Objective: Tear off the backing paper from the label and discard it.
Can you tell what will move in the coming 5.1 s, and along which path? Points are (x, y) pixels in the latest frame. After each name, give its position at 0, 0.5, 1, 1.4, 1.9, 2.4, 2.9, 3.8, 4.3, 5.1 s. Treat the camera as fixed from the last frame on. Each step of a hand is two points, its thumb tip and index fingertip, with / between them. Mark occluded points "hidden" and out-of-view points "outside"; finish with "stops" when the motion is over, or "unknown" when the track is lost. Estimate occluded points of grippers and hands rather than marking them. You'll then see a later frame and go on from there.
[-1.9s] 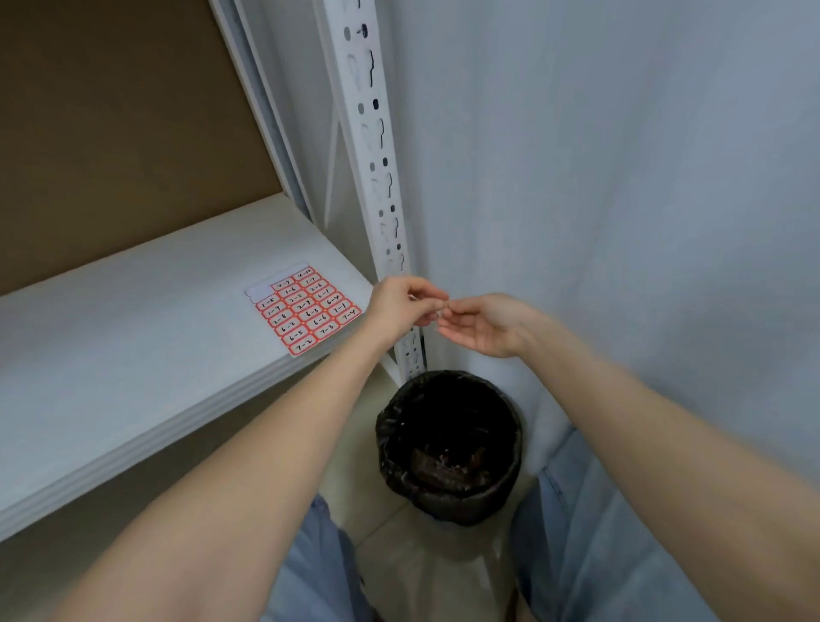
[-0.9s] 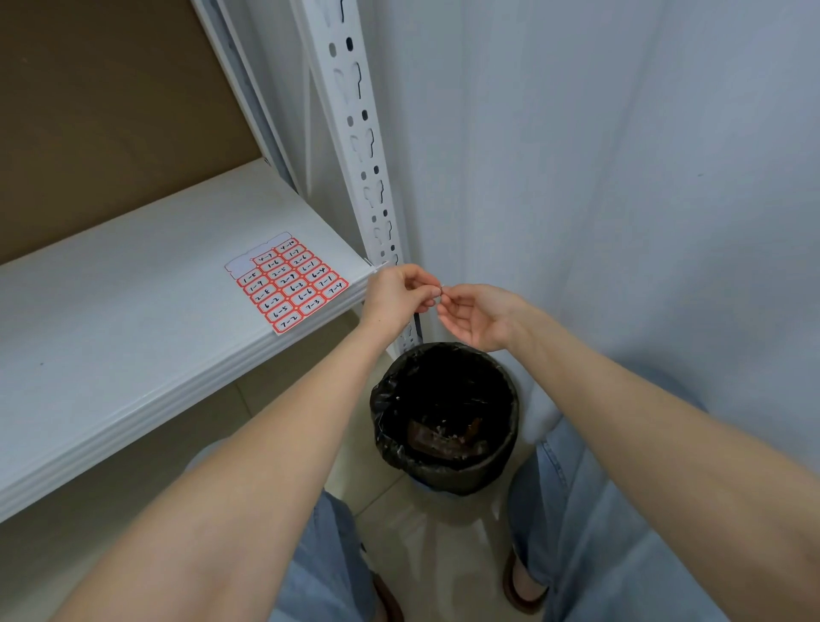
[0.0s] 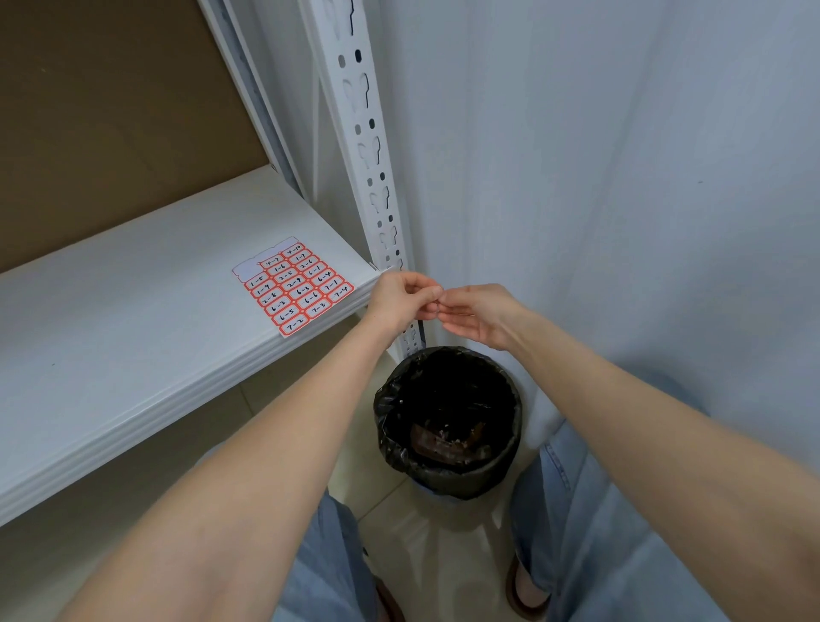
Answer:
left hand: (437, 290)/(440, 290) (429, 303)/(439, 303) (443, 313)/(442, 312) (444, 323)/(435, 318) (431, 326)/(433, 323) (427, 329)/(429, 325) (421, 320)/(431, 323) (420, 313)/(424, 305) (414, 315)/(424, 308) (351, 82)/(342, 80)
right hand: (437, 299)/(438, 299) (446, 308)/(440, 311) (443, 306)/(443, 313) (442, 310)/(441, 314) (449, 322)/(443, 319) (446, 321)/(442, 319) (443, 324)/(439, 321) (452, 330)/(448, 330) (457, 333)/(453, 338) (398, 98)/(398, 72)

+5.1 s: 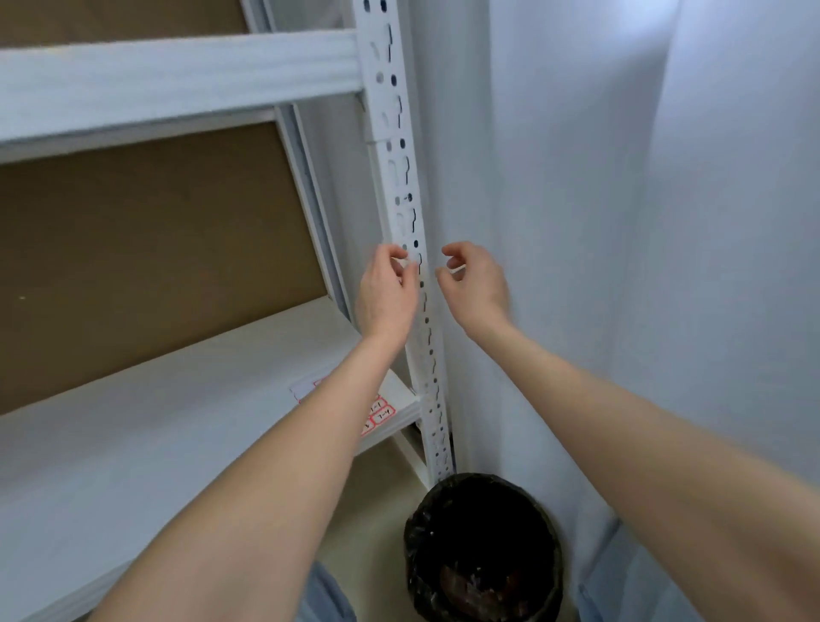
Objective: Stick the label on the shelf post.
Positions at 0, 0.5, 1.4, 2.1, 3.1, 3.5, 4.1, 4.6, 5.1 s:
left hand: (410, 258)/(404, 256) (398, 202)/(366, 169) (392, 206)/(365, 165) stops
right hand: (443, 268)/(443, 250) (419, 208)/(419, 185) (409, 192)/(409, 197) (410, 191)/(411, 200) (407, 195)/(412, 200) (415, 195)/(415, 199) stops

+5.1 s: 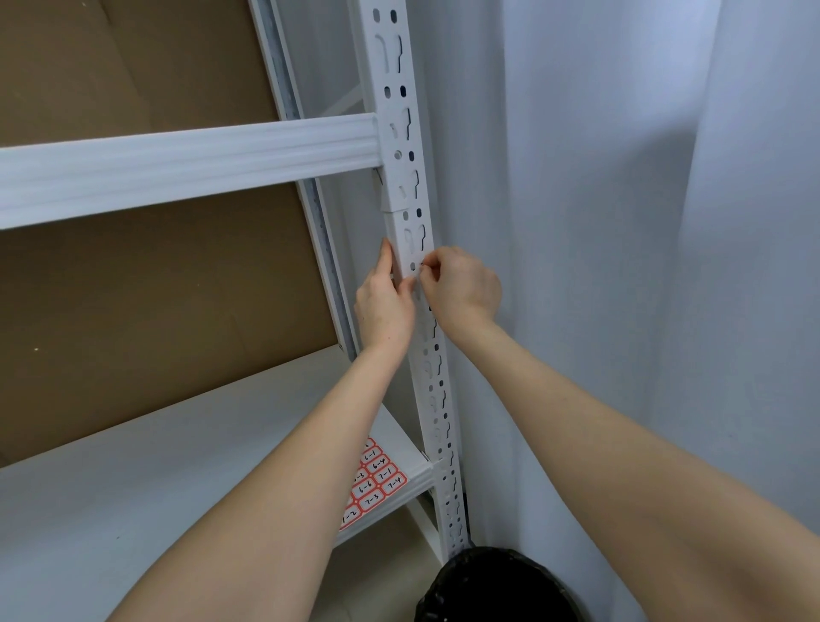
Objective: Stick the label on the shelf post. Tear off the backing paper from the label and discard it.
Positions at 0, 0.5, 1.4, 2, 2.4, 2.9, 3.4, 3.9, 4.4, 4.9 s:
left hand: (407, 275)/(382, 235) (408, 276)/(382, 235) (407, 276)/(381, 235) (407, 275)/(382, 234) (404, 272)/(383, 236) (408, 277)/(381, 235) (405, 283)/(384, 239) (430, 299)/(439, 282) (444, 351)/(448, 350) (487, 510)/(483, 513)
right hand: (432, 261)/(429, 264) (429, 260)/(426, 265) (438, 262)/(438, 268) (429, 261)/(422, 269) (427, 258)/(429, 265) (445, 271)/(436, 278) (440, 291)/(434, 298) (439, 299)/(436, 302) (454, 350)/(450, 357) (488, 501)/(493, 524)

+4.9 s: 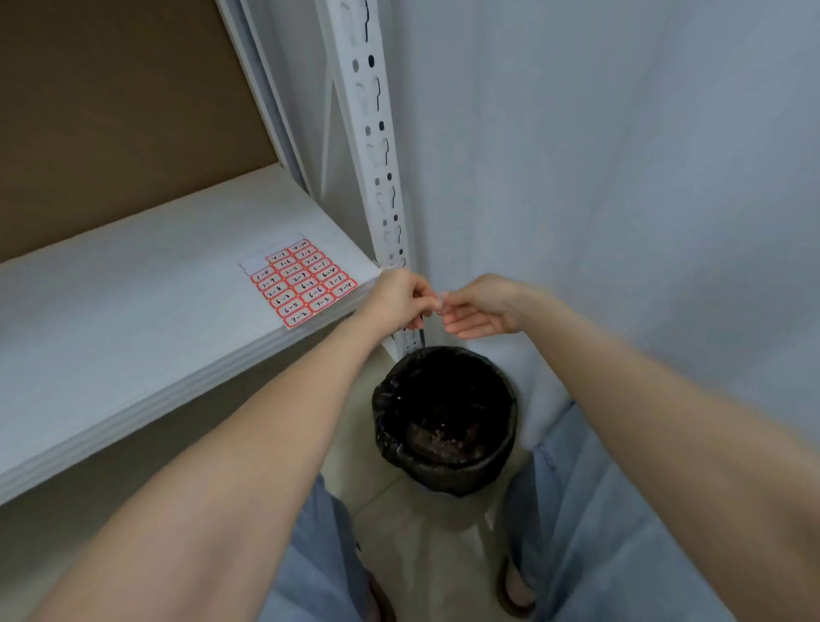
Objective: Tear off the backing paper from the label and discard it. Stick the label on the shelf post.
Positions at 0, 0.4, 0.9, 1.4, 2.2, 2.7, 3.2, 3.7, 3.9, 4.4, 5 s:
left hand: (435, 305)/(432, 308) (438, 344)/(437, 341) (441, 318)/(441, 321) (438, 311)/(435, 321) (425, 328)/(435, 331) (424, 331)/(430, 328) (426, 324)/(431, 323) (421, 278)/(418, 280) (408, 235)/(414, 230) (354, 69)/(364, 83) (344, 0)/outside
right hand: (437, 296)/(440, 315) (446, 340)/(448, 344) (450, 327)/(445, 328) (452, 321)/(446, 322) (450, 322)/(454, 323) (446, 322)/(452, 325) (436, 320)/(449, 323) (438, 288)/(450, 291) (433, 236)/(432, 240) (406, 85)/(396, 84) outside

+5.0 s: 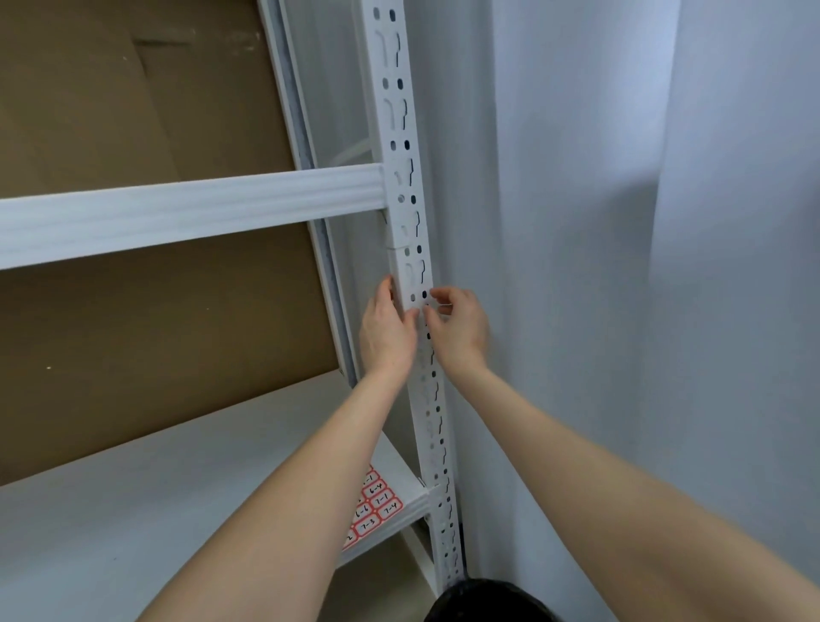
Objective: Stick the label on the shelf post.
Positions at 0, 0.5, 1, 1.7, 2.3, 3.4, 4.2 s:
right hand: (428, 305)/(430, 292) (419, 301)/(414, 299) (419, 294)/(417, 300) (427, 301)/(423, 308) stops

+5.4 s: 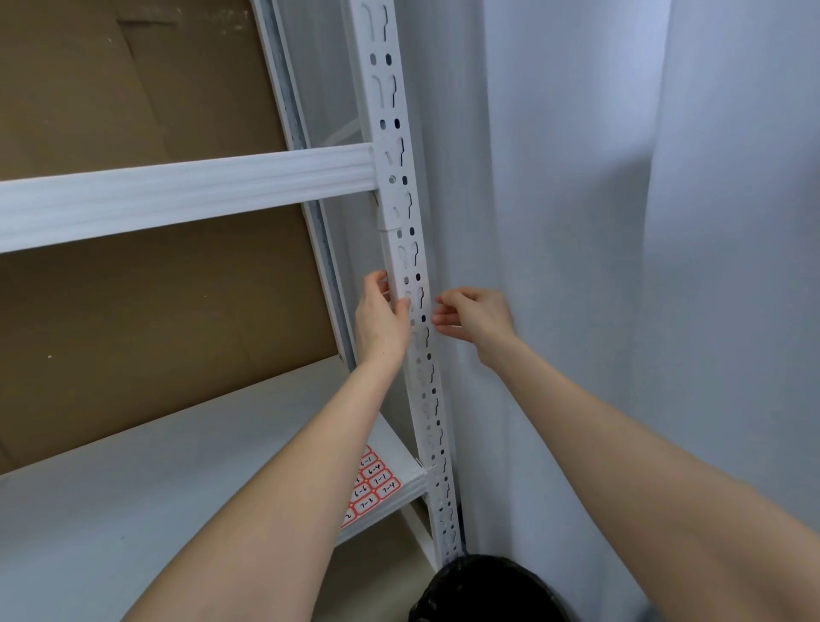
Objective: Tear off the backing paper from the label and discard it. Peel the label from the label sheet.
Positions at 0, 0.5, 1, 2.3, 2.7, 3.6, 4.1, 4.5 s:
sheet of red-bordered labels: (366, 481) (366, 481) (366, 481) (366, 481) (366, 481) (366, 481) (338, 473) (325, 468)
left hand: (404, 297)/(385, 272) (440, 366)/(453, 360) (472, 481)/(479, 472) (468, 515)/(474, 523) (476, 531)/(466, 556) (406, 455)/(414, 478) (333, 465)/(320, 451) (331, 474)/(307, 446)
right hand: (445, 300)/(438, 304) (465, 378)/(456, 373) (476, 484)/(474, 488) (476, 519)/(475, 523) (484, 529)/(482, 529) (428, 466)/(421, 477) (350, 437)/(362, 432) (349, 438)/(353, 442)

